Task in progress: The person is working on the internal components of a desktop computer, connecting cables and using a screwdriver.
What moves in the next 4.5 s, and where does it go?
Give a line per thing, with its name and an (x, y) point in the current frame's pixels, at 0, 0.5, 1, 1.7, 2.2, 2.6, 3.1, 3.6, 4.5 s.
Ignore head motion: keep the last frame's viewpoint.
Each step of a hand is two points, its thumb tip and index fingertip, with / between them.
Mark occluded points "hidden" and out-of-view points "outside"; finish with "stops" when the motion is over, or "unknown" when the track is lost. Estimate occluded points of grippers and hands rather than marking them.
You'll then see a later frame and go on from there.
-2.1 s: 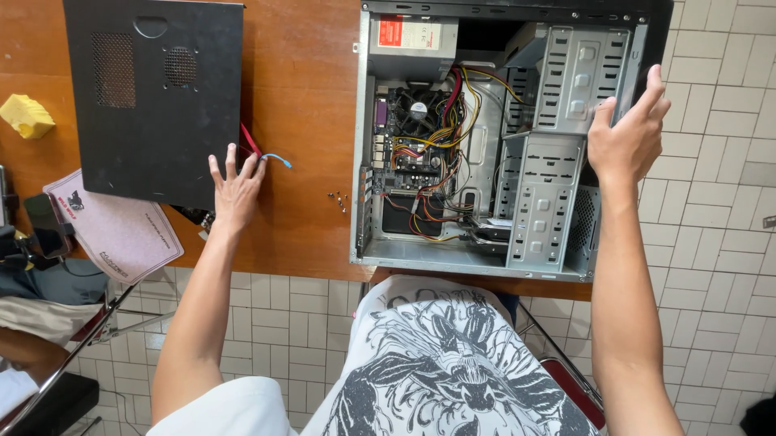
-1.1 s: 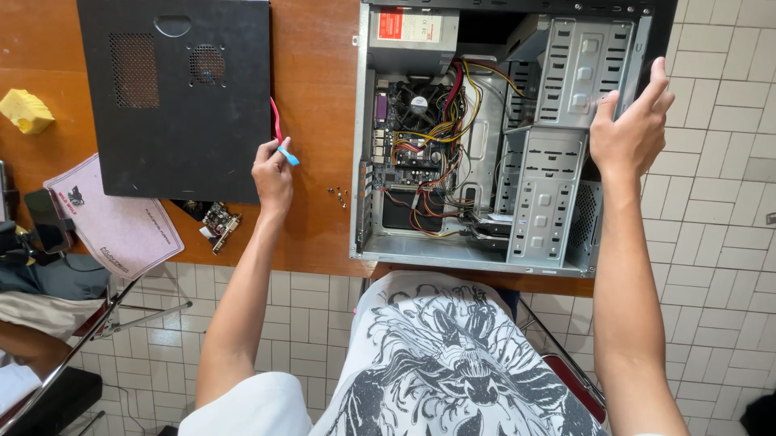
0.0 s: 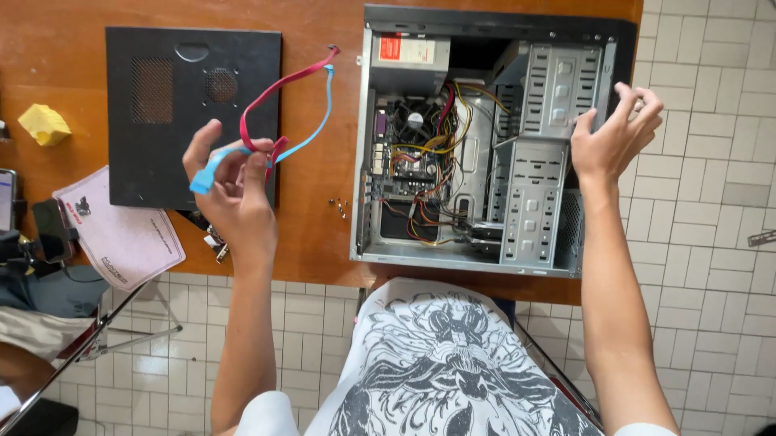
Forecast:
red SATA cable: (249, 116) (394, 226) (487, 225) (526, 201) (498, 201) (495, 208) (502, 222) (540, 232) (539, 209)
blue SATA cable: (289, 150) (331, 184) (306, 186) (327, 90) (329, 89) (327, 93) stops
left hand: (259, 150)/(219, 127) (384, 274)/(401, 272) (377, 240)/(386, 237) (362, 97)/(381, 71) stops
right hand: (596, 113)/(616, 90) (497, 113)/(453, 112) (660, 115)/(617, 115) (497, 144)/(491, 128) (502, 159)/(489, 152) (501, 156)/(499, 150) (473, 157)/(473, 151) (476, 175)/(470, 175) (465, 171)/(466, 169)

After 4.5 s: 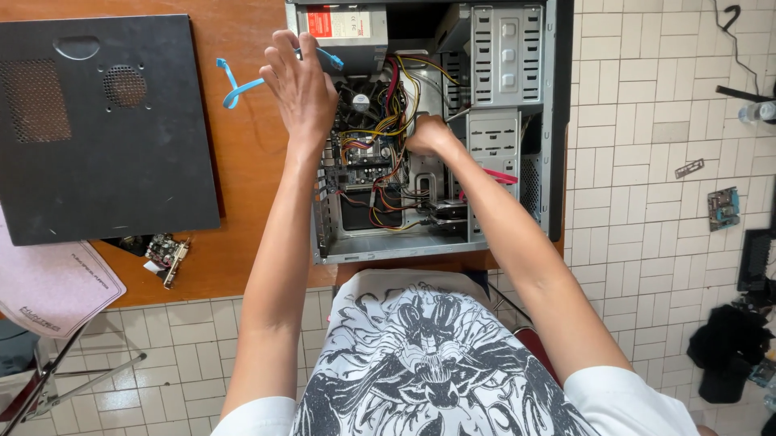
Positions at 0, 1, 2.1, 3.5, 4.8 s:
red SATA cable: (498, 177) (496, 183) (462, 170) (506, 169) (506, 169)
blue SATA cable: (253, 85) (251, 86) (280, 105) (397, 190) (466, 176)
left hand: (301, 83)/(308, 48) (308, 81)/(311, 47) (379, 105)/(375, 92) (403, 226)/(423, 197) (488, 294)/(500, 255)
right hand: (420, 148)/(421, 145) (414, 150)/(417, 138) (448, 146)/(436, 133) (469, 165)/(472, 159) (410, 161)/(409, 154)

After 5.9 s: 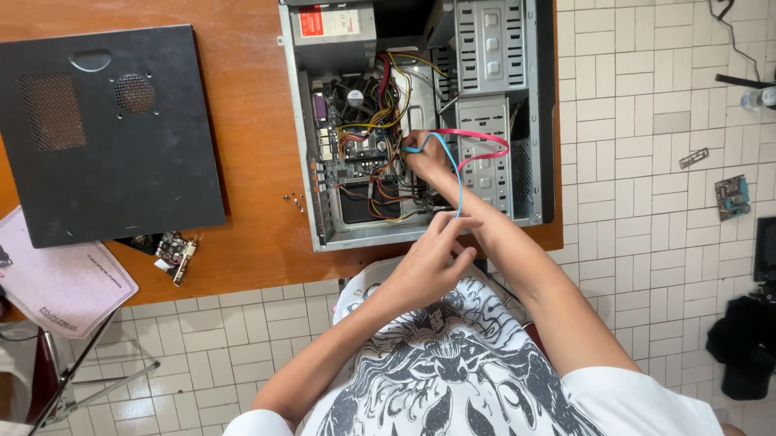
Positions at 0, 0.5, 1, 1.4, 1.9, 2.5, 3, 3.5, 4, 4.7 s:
blue SATA cable: (455, 167) (435, 174) (378, 168) (406, 166) (406, 166) (482, 174) (482, 176) (469, 192) stops
black and yellow screwdriver: hidden hidden hidden hidden hidden (555, 98) (717, 59) (540, 179) (531, 184) (522, 186)
left hand: (471, 253)/(480, 226) (414, 224)/(422, 202) (301, 171)/(304, 156) (294, 159)/(285, 140) (320, 178)/(325, 157) (449, 206)/(462, 198) (478, 228)/(483, 210) (472, 223)/(469, 197) (470, 221)/(468, 197) (426, 202)/(446, 182)
right hand: (403, 154)/(405, 150) (409, 152)/(404, 156) (423, 178)/(421, 161) (573, 150)/(572, 143) (550, 132)/(546, 117) (558, 84)/(550, 91) (683, 75)/outside (522, 189)/(578, 153) (510, 194)/(560, 161) (509, 197)/(536, 167)

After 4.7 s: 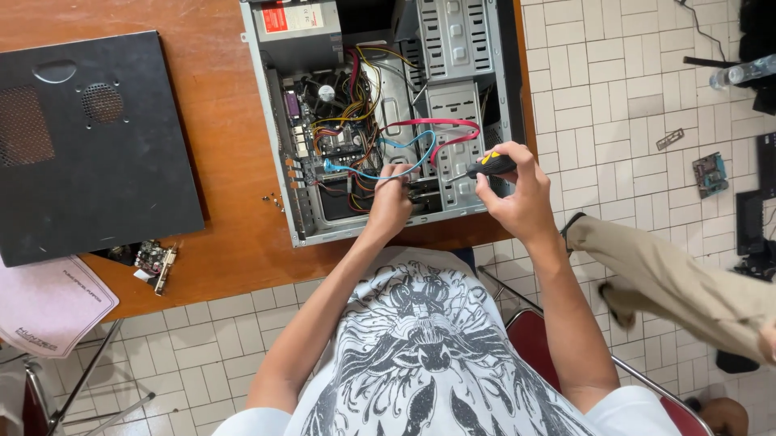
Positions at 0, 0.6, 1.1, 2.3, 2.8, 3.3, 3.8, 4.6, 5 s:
black and yellow screwdriver: (487, 166) (487, 167) (480, 174) (471, 183) (479, 178) (474, 174) (472, 178) (476, 171) (475, 170)
left hand: (401, 192)/(419, 171) (393, 185)/(406, 166) (393, 201)/(394, 194) (403, 195)/(393, 197) (405, 195)/(394, 194) (405, 195)/(398, 192) (402, 196)/(398, 194) (402, 206)/(397, 205) (408, 210)/(399, 210)
right hand: (476, 178)/(498, 145) (479, 171)/(499, 146) (470, 182)/(469, 163) (462, 190)/(471, 171) (481, 188)/(479, 168) (472, 177)/(467, 174) (475, 181)/(463, 175) (478, 163)/(477, 138) (473, 176)/(480, 153)

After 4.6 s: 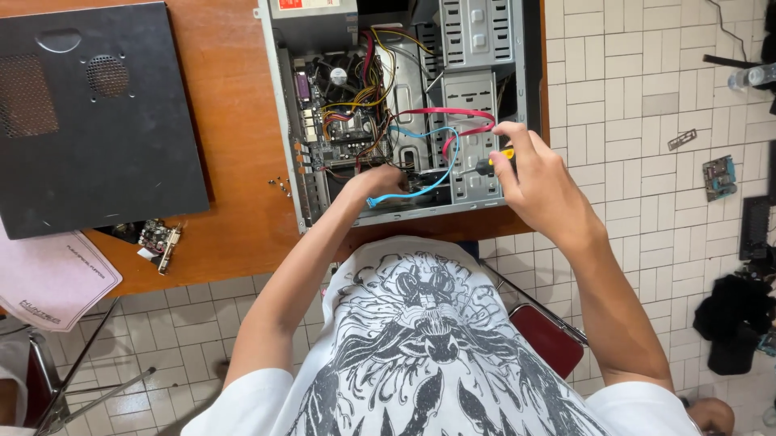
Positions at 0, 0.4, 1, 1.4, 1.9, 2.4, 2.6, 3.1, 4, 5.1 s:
left hand: (409, 196)/(404, 194) (415, 200)/(405, 199) (394, 198)/(387, 198) (412, 164)/(414, 166) (455, 187)/(466, 170) (457, 178)/(459, 172) stops
right hand: (495, 156)/(495, 130) (489, 169)/(498, 145) (498, 174)/(502, 134) (496, 172)/(499, 152) (490, 180)/(489, 154) (495, 180)/(491, 153) (490, 178)/(493, 138) (493, 174)/(493, 148) (483, 185)/(481, 140) (490, 173)/(490, 150)

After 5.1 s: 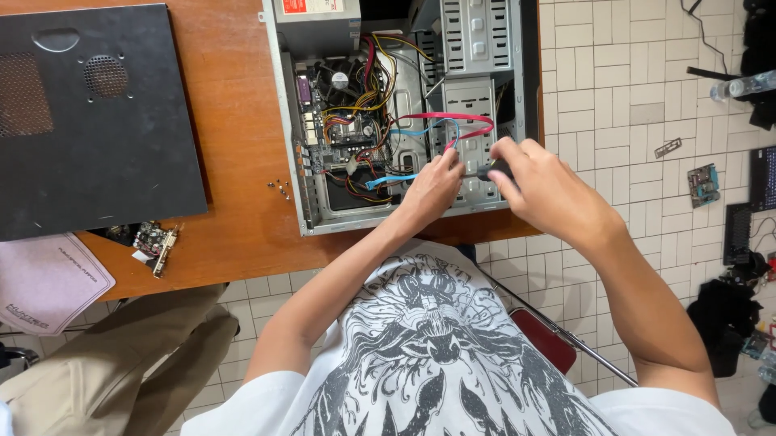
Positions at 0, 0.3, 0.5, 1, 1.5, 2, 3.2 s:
black and yellow screwdriver: (491, 172) (491, 173) (491, 173) (491, 175) (493, 176) (490, 178) (539, 170)
right hand: (494, 175)/(494, 152) (502, 184)/(490, 144) (498, 176)/(493, 140) (498, 179)/(498, 151) (493, 177)/(493, 150) (498, 189)/(486, 160) (548, 183)/(544, 164)

